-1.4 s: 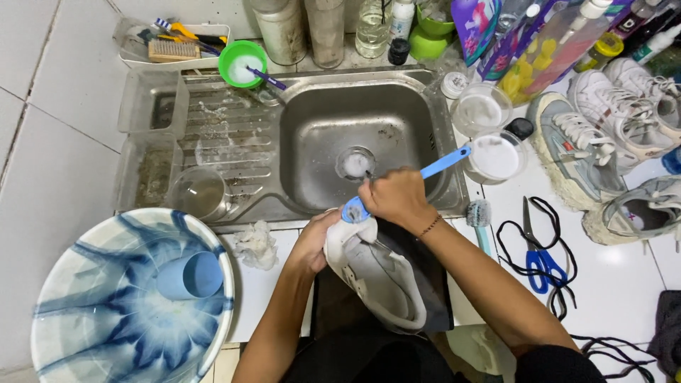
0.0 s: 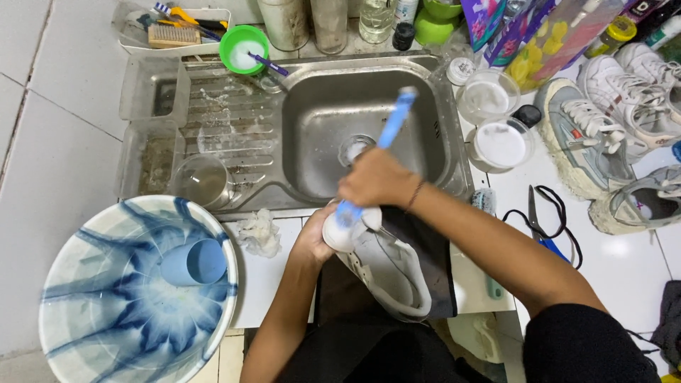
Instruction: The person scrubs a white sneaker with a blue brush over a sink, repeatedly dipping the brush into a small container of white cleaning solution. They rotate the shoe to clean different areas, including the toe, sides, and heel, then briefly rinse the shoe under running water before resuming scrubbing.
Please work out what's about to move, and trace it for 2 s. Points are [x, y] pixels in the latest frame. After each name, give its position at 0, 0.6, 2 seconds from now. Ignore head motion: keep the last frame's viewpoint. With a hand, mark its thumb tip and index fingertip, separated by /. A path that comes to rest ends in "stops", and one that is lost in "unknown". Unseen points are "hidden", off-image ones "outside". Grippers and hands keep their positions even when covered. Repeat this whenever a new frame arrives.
blue long-handled brush: [377, 156] [403, 173] [386, 181]
left hand: [343, 198]/[355, 200] [318, 202]/[344, 198] [319, 206]/[350, 201]
right hand: [342, 191]/[367, 195] [363, 185]/[376, 197] [350, 203]/[364, 212]

